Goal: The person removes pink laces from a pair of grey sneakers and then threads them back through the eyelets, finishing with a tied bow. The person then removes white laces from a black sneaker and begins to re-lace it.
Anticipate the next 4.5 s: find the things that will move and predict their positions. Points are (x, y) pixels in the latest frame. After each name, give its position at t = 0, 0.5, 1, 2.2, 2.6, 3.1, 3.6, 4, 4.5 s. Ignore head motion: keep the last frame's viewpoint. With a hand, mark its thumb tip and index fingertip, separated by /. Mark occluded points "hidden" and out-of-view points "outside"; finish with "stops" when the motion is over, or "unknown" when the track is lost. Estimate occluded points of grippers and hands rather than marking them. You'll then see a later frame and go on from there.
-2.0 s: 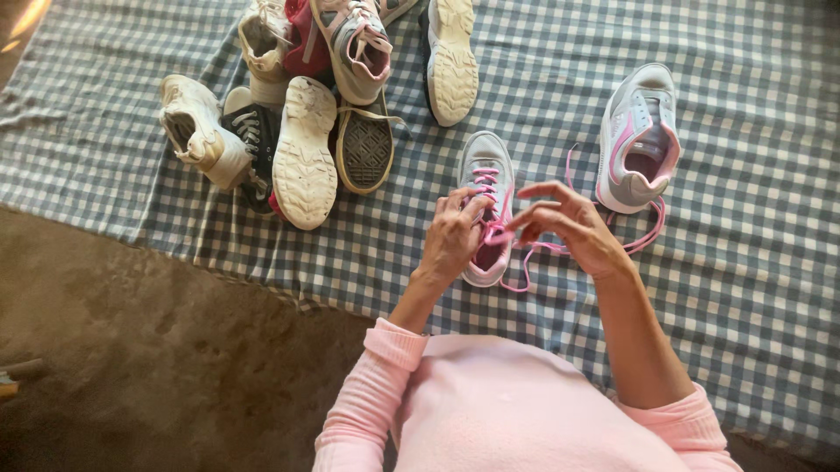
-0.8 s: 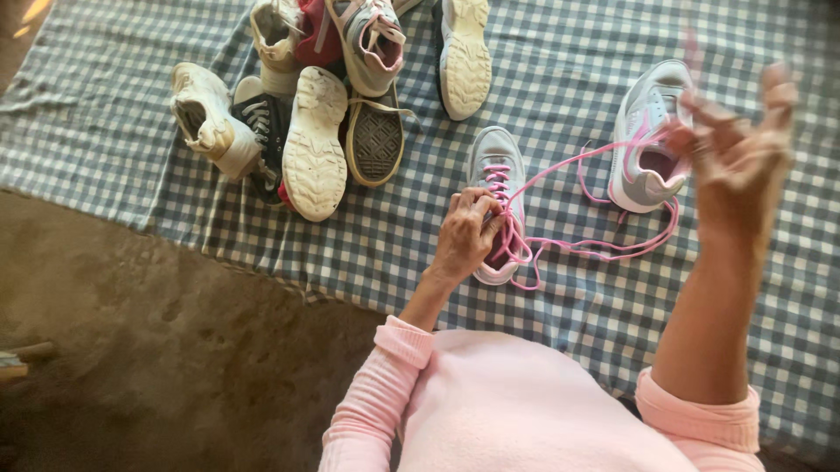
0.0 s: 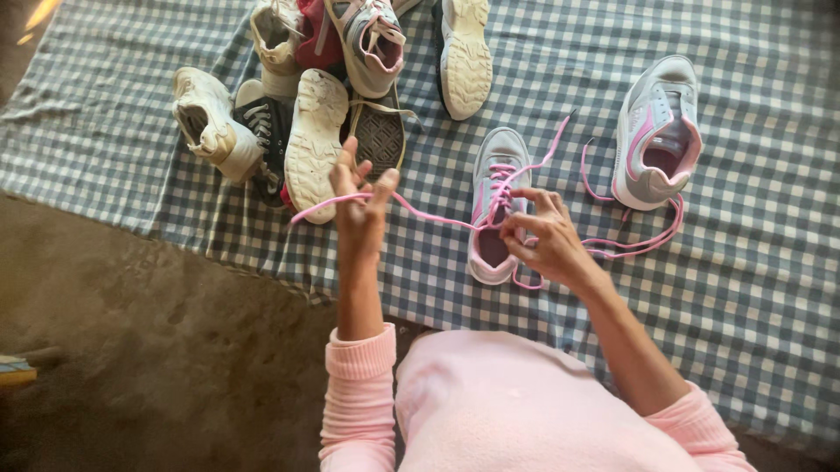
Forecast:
grey and pink sneaker: (496, 206) (499, 204) (496, 206) (496, 206) (522, 218) (530, 217) (509, 208) (512, 215) (502, 226)
pink shoelace: (483, 216) (502, 210) (505, 222) (496, 202) (535, 221) (542, 224) (522, 226) (523, 216) (515, 215)
left hand: (389, 173)/(357, 145) (401, 165)/(401, 153) (491, 226)/(467, 195) (484, 222)/(478, 217) (514, 240)/(510, 237) (515, 247)/(512, 243) (486, 233)/(483, 232) (489, 240)/(486, 235) (492, 239)/(498, 223)
right hand: (506, 241)/(504, 233) (505, 238)/(510, 230) (609, 165)/(634, 145) (502, 210)/(502, 199) (527, 225)/(545, 230) (531, 237)/(553, 255) (579, 244)/(549, 263) (552, 206)/(527, 221) (551, 224)/(574, 215)

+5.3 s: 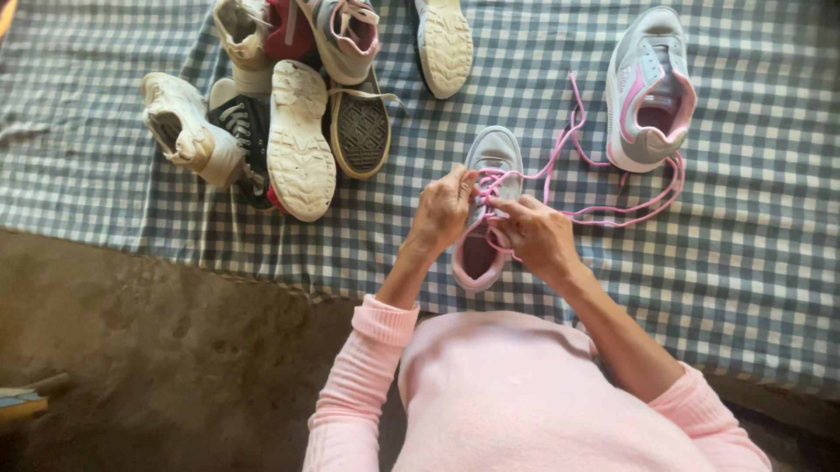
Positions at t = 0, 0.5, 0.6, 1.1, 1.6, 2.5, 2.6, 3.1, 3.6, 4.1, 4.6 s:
grey and pink sneaker: (487, 208) (491, 216) (492, 217) (492, 215) (492, 217) (492, 216) (496, 216) (491, 216) (486, 221) (497, 184) (498, 182)
pink shoelace: (496, 199) (501, 205) (510, 203) (520, 196) (527, 190) (501, 203) (502, 206) (492, 239) (491, 231) (504, 207) (507, 198)
left hand: (478, 174)/(476, 185) (475, 223)/(484, 200) (475, 223)/(485, 203) (475, 222)/(482, 202) (472, 223)/(482, 209) (475, 204)/(481, 203) (471, 205)/(479, 201) (428, 343)/(453, 340) (465, 225)/(461, 205) (469, 207)/(458, 169) (469, 201)/(463, 159)
right hand: (489, 225)/(492, 206) (504, 220)/(518, 216) (532, 185)/(540, 181) (570, 134)/(582, 122) (603, 136)/(631, 110) (551, 195)/(544, 189) (568, 236)/(558, 227) (493, 209)/(487, 202) (499, 213)/(497, 212) (529, 196)/(516, 222) (543, 191)/(546, 198)

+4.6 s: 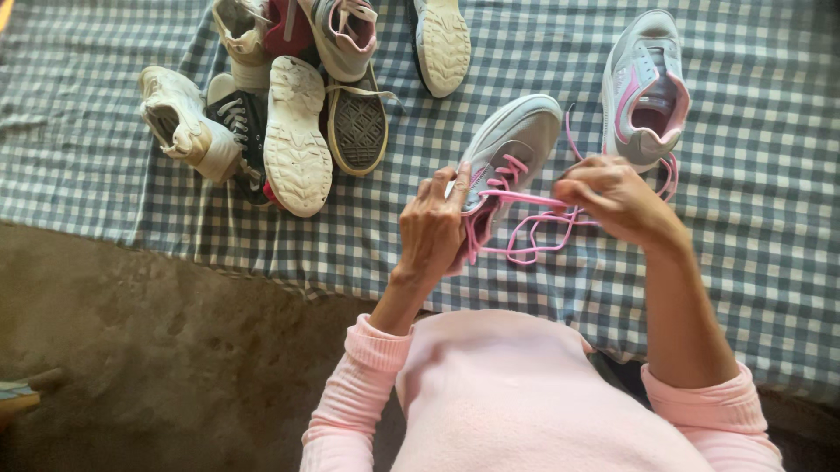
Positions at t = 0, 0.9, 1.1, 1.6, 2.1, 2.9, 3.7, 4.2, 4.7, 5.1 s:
grey and pink sneaker: (500, 181) (486, 220) (482, 222) (483, 223) (482, 224) (482, 218) (482, 216) (480, 213) (484, 216) (506, 217)
pink shoelace: (509, 198) (509, 202) (500, 218) (494, 232) (510, 280) (481, 228) (476, 214) (469, 199) (464, 188) (495, 188)
left hand: (471, 200)/(465, 158) (466, 227)/(463, 187) (474, 232)/(467, 193) (482, 222)/(490, 211) (490, 217)/(484, 203) (495, 217)/(473, 216) (460, 206)/(460, 230) (417, 159)/(400, 157) (500, 214)/(501, 204) (419, 125)/(401, 99)
right hand: (545, 191)/(548, 198) (651, 106)/(639, 110) (562, 171)/(585, 148) (509, 269)/(502, 264) (492, 251)/(502, 225) (511, 229)/(513, 222) (510, 231)/(511, 223) (510, 229)/(512, 221) (513, 232)/(514, 224) (527, 227)/(535, 218)

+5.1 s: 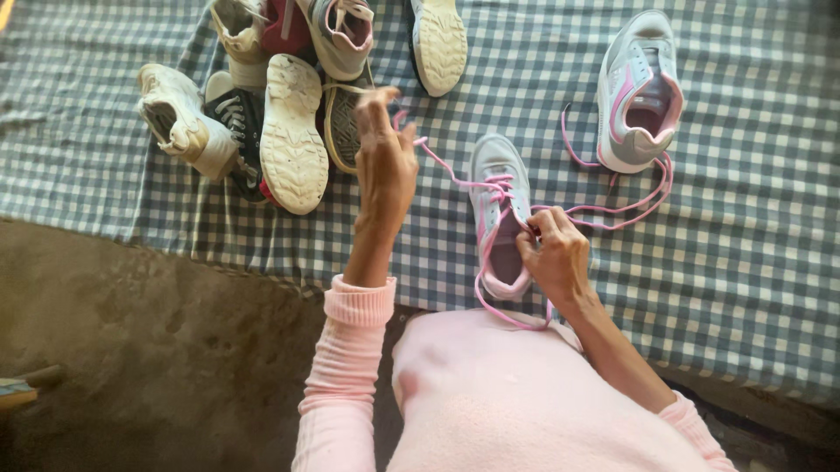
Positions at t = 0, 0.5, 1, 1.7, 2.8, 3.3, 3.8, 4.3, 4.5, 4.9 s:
grey and pink sneaker: (501, 218) (494, 221) (488, 225) (488, 205) (494, 188) (502, 189) (501, 211) (499, 220) (503, 222) (497, 229)
pink shoelace: (491, 189) (493, 193) (489, 195) (520, 208) (511, 202) (516, 186) (521, 200) (522, 234) (522, 208) (520, 197)
left hand: (414, 126)/(397, 100) (488, 219)/(472, 181) (472, 210)/(461, 177) (471, 196)/(463, 165) (487, 205)/(459, 158) (483, 208)/(471, 163) (483, 220)/(476, 178) (478, 229)/(477, 190) (474, 231)/(481, 191) (474, 229)/(471, 198)
right hand: (522, 228)/(530, 219) (498, 212)/(502, 189) (489, 177)/(488, 178) (725, 350)/(682, 272) (528, 203)/(526, 201) (550, 179)/(532, 202) (565, 156)/(558, 166) (505, 208)/(505, 197) (561, 146)/(557, 146) (726, 70)/(716, 59)

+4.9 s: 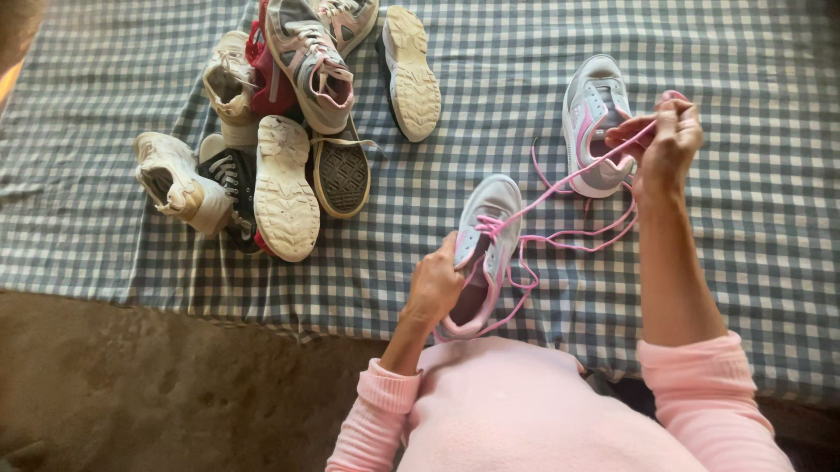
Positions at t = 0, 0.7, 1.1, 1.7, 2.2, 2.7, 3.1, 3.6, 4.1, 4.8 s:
grey and pink sneaker: (482, 257) (474, 227) (474, 230) (474, 231) (476, 235) (471, 236) (474, 232) (474, 231) (474, 235) (458, 209)
pink shoelace: (503, 226) (477, 235) (470, 254) (467, 246) (472, 229) (459, 210) (478, 243) (454, 200) (472, 228) (477, 203)
left hand: (460, 259)/(455, 229) (459, 202)/(466, 187) (478, 207)/(479, 201) (471, 209)/(468, 199) (478, 193)/(474, 201) (459, 148)/(469, 159) (479, 213)/(479, 204) (383, 142)/(402, 153) (465, 217)/(454, 219) (442, 233)/(433, 201)
right hand: (671, 102)/(662, 93) (495, 235)/(506, 218) (475, 244)/(486, 218) (487, 242)/(489, 221) (488, 242)/(491, 223) (486, 242)/(486, 227) (489, 242)/(490, 228) (488, 241)/(491, 224) (476, 198)/(471, 193) (493, 200)/(489, 208)

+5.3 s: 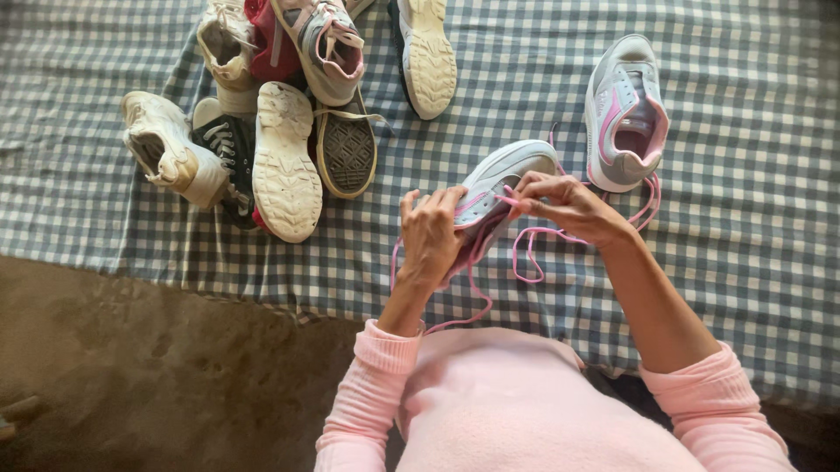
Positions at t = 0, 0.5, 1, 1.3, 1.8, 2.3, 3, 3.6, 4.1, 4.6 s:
grey and pink sneaker: (486, 203) (480, 212) (497, 215) (493, 231) (486, 235) (496, 236) (490, 231) (485, 232) (493, 212) (496, 214)
pink shoelace: (503, 201) (498, 209) (525, 201) (525, 223) (512, 208) (525, 205) (519, 244) (501, 275) (498, 205) (512, 210)
left hand: (458, 220)/(465, 189) (471, 218)/(469, 207) (464, 224)/(464, 212) (462, 232)/(467, 226) (457, 238)/(453, 236) (473, 244)/(469, 217) (499, 213)/(500, 199) (499, 220)/(506, 199) (487, 156)/(485, 155) (513, 186)/(506, 171)
right hand: (529, 208)/(518, 216) (510, 205)/(534, 213) (579, 153)/(591, 124) (526, 200)/(522, 193) (553, 171)/(549, 134) (631, 97)/(630, 107) (558, 226)/(542, 204) (486, 241)/(511, 228) (498, 197)/(516, 182) (522, 130)/(517, 142)

